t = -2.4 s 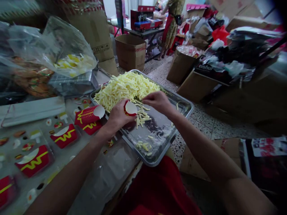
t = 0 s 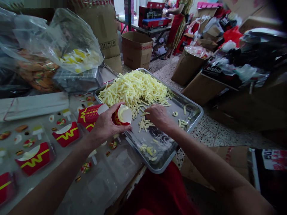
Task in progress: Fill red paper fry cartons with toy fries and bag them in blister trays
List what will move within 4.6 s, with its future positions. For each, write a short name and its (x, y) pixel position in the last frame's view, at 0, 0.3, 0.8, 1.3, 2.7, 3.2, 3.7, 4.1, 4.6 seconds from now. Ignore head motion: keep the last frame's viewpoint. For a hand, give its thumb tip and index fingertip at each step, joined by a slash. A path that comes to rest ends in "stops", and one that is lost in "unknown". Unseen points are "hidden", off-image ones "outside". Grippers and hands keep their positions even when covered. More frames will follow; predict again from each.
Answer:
red paper fry carton: (122, 115) (129, 117) (133, 119) (145, 113) (138, 106) (131, 111) (131, 114) (135, 124) (134, 126)
small bunch of yellow toy fries: hidden hidden hidden (156, 111) (140, 105) hidden hidden hidden hidden
small bunch of yellow toy fries: hidden hidden hidden hidden hidden hidden (147, 126) (149, 115) hidden
left hand: (132, 126)/(125, 103) (136, 128)/(130, 105) (136, 126)/(134, 109) (147, 122)/(142, 107) (145, 113)/(140, 98) (139, 118)/(130, 100) (138, 121)/(130, 103) (139, 133)/(134, 113) (139, 133)/(135, 114)
right hand: (148, 115)/(147, 115) (152, 112)/(151, 110) (155, 119)/(153, 117) (155, 114)/(156, 114) (144, 106)/(141, 104) (151, 128)/(143, 125) (151, 124)/(147, 123) (155, 115)/(150, 115) (136, 128)/(132, 130)

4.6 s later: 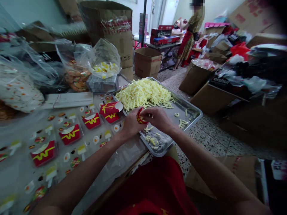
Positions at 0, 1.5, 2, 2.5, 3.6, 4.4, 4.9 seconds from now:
red paper fry carton: (141, 116) outside outside hidden hidden hidden hidden
red paper fry carton: hidden hidden hidden (112, 109) (119, 103) (116, 109) (117, 113)
left hand: (145, 123)/(143, 108) outside outside/(2, 183) unknown
right hand: (143, 118)/(140, 118) outside/(2, 170) (2, 179)/(3, 178) (114, 105)/(118, 108) (148, 103)/(145, 103) (143, 114)/(141, 116) (151, 112)/(150, 112)

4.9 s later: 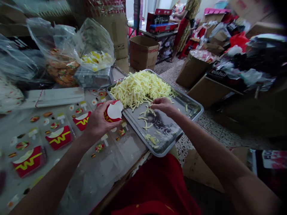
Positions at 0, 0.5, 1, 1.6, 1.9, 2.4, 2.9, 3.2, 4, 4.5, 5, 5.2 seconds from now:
red paper fry carton: (113, 112) (122, 120) (127, 117) (131, 116) (134, 114) (150, 111) (147, 111) (145, 110) (132, 95) (122, 100) (121, 105) (121, 107)
small bunch of yellow toy fries: hidden hidden hidden hidden (149, 100) (154, 109) (149, 109) (145, 109) hidden hidden hidden hidden
left hand: (122, 120)/(116, 102) (129, 127)/(124, 107) (131, 123)/(128, 105) (135, 121)/(133, 103) (136, 120)/(135, 103) (153, 118)/(149, 102) (150, 117)/(146, 101) (148, 116)/(145, 100) (138, 100)/(131, 84) (131, 107)/(122, 89) (130, 112)/(120, 94) (130, 113)/(121, 96)
right hand: (151, 109)/(150, 109) (158, 110)/(156, 109) (152, 112)/(145, 108) (150, 110)/(148, 113) (151, 103)/(151, 104) (154, 112)/(156, 113) (152, 112)/(150, 109) (148, 108)/(147, 108) (147, 92)/(145, 93) (149, 102)/(150, 100) (153, 111)/(145, 110) (148, 112)/(142, 112)

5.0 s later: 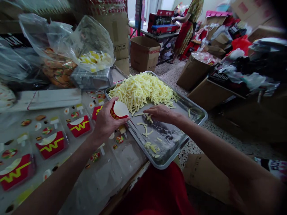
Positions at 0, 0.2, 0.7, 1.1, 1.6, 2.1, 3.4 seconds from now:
red paper fry carton: (119, 110) (119, 112) (118, 116) (117, 119) (140, 111) (147, 112) (145, 113)
small bunch of yellow toy fries: hidden hidden (135, 115) (130, 115) (141, 111) hidden hidden
right hand: (153, 116)/(145, 115) (149, 117)/(141, 117) (139, 118)/(138, 118) (131, 116)/(133, 117) (144, 113)/(143, 116) (148, 119)/(144, 119) (189, 111)/(189, 111)

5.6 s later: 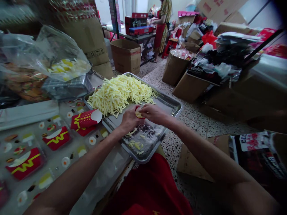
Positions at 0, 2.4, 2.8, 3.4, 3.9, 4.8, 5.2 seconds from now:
red paper fry carton: hidden (90, 120) (95, 118) (124, 117) (132, 115) (138, 117) (126, 120)
small bunch of yellow toy fries: hidden hidden hidden (150, 101) (150, 104) (140, 118) hidden
left hand: (144, 120)/(142, 108) (17, 155)/(21, 142) (97, 126)/(94, 109) (127, 120)/(125, 111) (135, 121)/(131, 108) (140, 125)/(139, 112) (131, 127)/(126, 110)
right hand: (142, 115)/(139, 117) (88, 120)/(94, 122) (100, 117)/(101, 121) (150, 101)/(148, 99) (153, 107)/(149, 104) (140, 119)/(136, 119) (135, 104)/(134, 102)

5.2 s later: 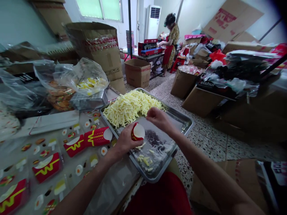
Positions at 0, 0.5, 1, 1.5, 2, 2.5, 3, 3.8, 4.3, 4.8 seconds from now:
red paper fry carton: (138, 133) (117, 147) (123, 152) (128, 139) (135, 137) (156, 139) (157, 141) (142, 139) (143, 139) (150, 135)
small bunch of yellow toy fries: hidden hidden hidden hidden (159, 133) (165, 137) hidden hidden hidden hidden
left hand: (142, 140)/(138, 123) (122, 155)/(117, 134) (128, 160)/(124, 137) (135, 146)/(130, 127) (139, 144)/(138, 126) (156, 148)/(157, 131) (157, 150)/(159, 142) (146, 146)/(144, 129) (147, 147)/(145, 130) (151, 143)/(149, 127)
right hand: (147, 118)/(146, 116) (150, 121)/(144, 121) (150, 122)/(147, 116) (161, 130)/(160, 130) (159, 135)/(161, 137) (166, 138)/(164, 137) (159, 148)/(157, 153) (156, 128)/(157, 131) (159, 128)/(159, 123) (166, 131)/(164, 129)

